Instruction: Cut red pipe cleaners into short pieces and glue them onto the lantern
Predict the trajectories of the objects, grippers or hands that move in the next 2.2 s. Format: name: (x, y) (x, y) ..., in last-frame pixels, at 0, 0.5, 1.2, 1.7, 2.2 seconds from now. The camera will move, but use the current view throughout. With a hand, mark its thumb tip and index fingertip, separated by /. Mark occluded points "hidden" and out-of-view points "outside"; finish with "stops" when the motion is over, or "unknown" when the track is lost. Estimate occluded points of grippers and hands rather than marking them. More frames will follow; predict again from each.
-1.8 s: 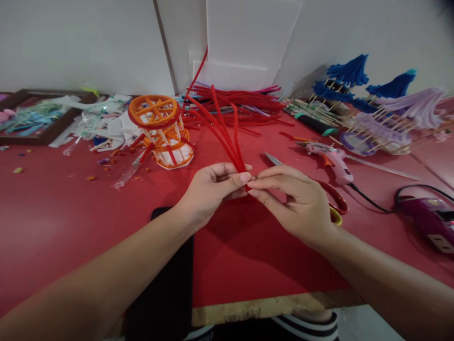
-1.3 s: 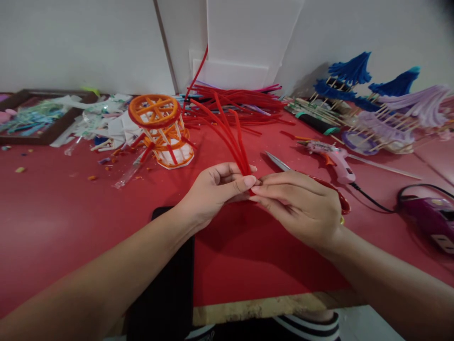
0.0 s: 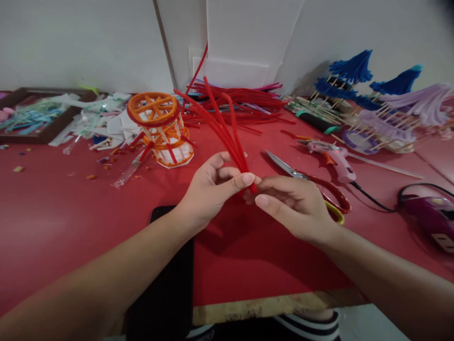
bunch of red pipe cleaners: (228, 136) (226, 124) (234, 107) (238, 143) (227, 131)
left hand: (260, 176)/(238, 163) (260, 179)/(244, 162) (257, 176)/(252, 165) (257, 178)/(250, 162) (249, 173)/(240, 158)
right hand: (253, 197)/(251, 200) (250, 185)/(253, 197) (252, 189)/(252, 193) (256, 189)/(253, 193) (276, 169)/(273, 171)

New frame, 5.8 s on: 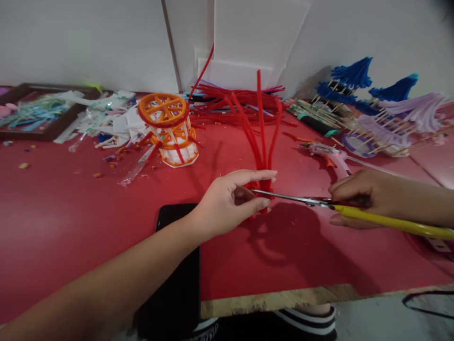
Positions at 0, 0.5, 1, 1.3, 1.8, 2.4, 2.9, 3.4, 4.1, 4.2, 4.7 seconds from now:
bunch of red pipe cleaners: (261, 145) (245, 139) (230, 136) (233, 139) (233, 139) (235, 139) (231, 133) (233, 126) (279, 146) (275, 144) (294, 138)
red and yellow handled scissors: (328, 204) (313, 186) (322, 182) stops
short red pipe cleaner pieces: (260, 193) (260, 193) (260, 193) (263, 185) (257, 180) stops
left hand: (268, 203)/(275, 176) (260, 192)/(263, 164) (254, 184)/(251, 159) (254, 182)/(249, 156) (254, 184)/(249, 158) (239, 153)/(251, 157) (239, 153)/(249, 150) (240, 157)/(255, 152) (275, 189)/(281, 182) (272, 191)/(279, 187) (277, 190)/(279, 195)
right hand: (325, 218)/(359, 216) (312, 193)/(326, 194) (286, 183)/(276, 179) (246, 191)/(244, 180) (264, 176)/(257, 165) (269, 187)/(262, 190) (248, 218)/(242, 177) (264, 162)/(253, 168) (274, 171)/(279, 162) (274, 173)/(278, 166) (275, 176)/(278, 167)

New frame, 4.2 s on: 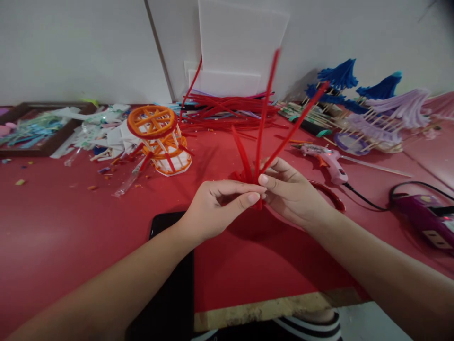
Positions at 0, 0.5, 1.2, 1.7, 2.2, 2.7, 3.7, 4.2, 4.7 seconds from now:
bunch of red pipe cleaners: (260, 150) (277, 144) (210, 136) (220, 137) (254, 129) (271, 116) (264, 116) (275, 120) (275, 119)
orange and white lantern: (161, 140) (161, 140) (161, 140) (161, 140) (161, 140) (161, 140) (161, 140) (161, 140) (189, 137)
left hand: (261, 197)/(267, 192) (265, 196)/(268, 201) (244, 174)/(228, 181) (254, 182)/(235, 184) (197, 155)/(215, 151) (212, 152)/(228, 156) (250, 210)/(236, 177) (193, 207)/(192, 179) unknown
right hand: (259, 178)/(266, 171) (261, 182)/(265, 173) (249, 194)/(252, 191) (243, 197)/(252, 194) (257, 177)/(260, 176) (262, 172)/(268, 171) (250, 169)/(252, 173) (253, 166)/(258, 170) (256, 165)/(260, 172)

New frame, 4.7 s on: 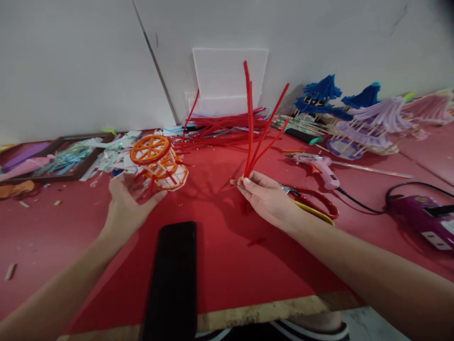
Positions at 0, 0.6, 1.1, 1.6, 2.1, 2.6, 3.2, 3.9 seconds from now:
bunch of red pipe cleaners: (257, 140) (265, 136) (264, 134) (267, 132) (267, 133) (264, 125) (264, 131) (244, 135)
orange and white lantern: (189, 159) (221, 154) (221, 154) (221, 154) (221, 154) (221, 154) (191, 151) (187, 153)
pile of white paper scraps: (124, 158) (124, 158) (139, 152) (140, 152) (136, 151) (140, 158) stops

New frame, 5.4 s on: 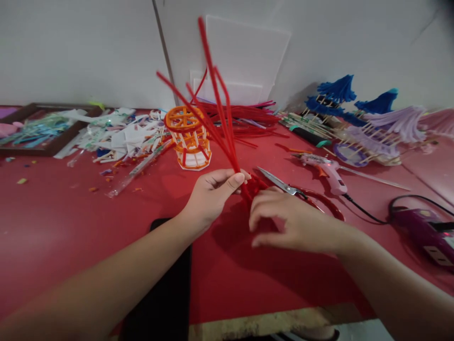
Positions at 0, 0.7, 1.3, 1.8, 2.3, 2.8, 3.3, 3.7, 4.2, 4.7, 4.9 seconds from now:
bunch of red pipe cleaners: (220, 128) (223, 134) (230, 141) (232, 146) (236, 149) (245, 152) (252, 153) (247, 149) (234, 147) (235, 152) (236, 152)
left hand: (249, 175)/(249, 180) (256, 181)/(255, 190) (257, 179)/(258, 188) (256, 179)/(255, 186) (260, 183)/(258, 191) (262, 186)/(259, 200) (264, 189)/(259, 205) (263, 186)/(251, 204) (257, 181)/(256, 194) (262, 185)/(257, 199) (261, 184)/(256, 202)
right hand: (252, 241)/(255, 231) (257, 188)/(261, 189) (257, 193)/(253, 193) (252, 199)/(250, 197) (254, 202)/(254, 203) (251, 205)/(254, 188) (253, 205)/(257, 193) (254, 203)/(254, 192) (258, 203)/(252, 207) stops

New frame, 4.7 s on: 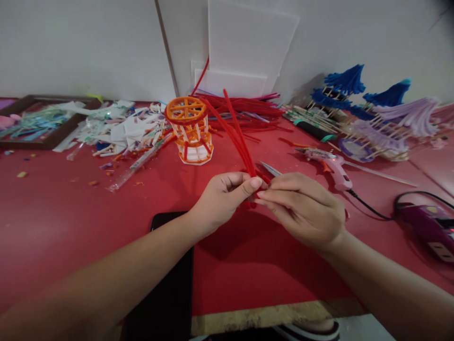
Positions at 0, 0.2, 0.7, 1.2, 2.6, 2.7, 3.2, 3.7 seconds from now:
bunch of red pipe cleaners: (239, 145) (240, 145) (238, 141) (232, 136) (248, 135) (248, 132) (250, 134) (258, 142)
red and yellow handled scissors: (297, 188) (297, 188) (297, 188) (297, 188) (297, 188) (297, 188) (298, 190) (344, 198)
left hand: (267, 179)/(261, 194) (266, 177)/(260, 196) (264, 176)/(258, 193) (262, 173)/(257, 192) (262, 186)/(262, 172) (260, 186)/(259, 173) (258, 187)/(259, 169) (263, 195)/(268, 177)
right hand: (263, 197)/(258, 200) (262, 195)/(259, 199) (261, 194)/(261, 202) (254, 194)/(251, 201) (253, 191)/(257, 204) (252, 192)/(252, 202) (315, 202)/(320, 205) (354, 191)/(348, 216)

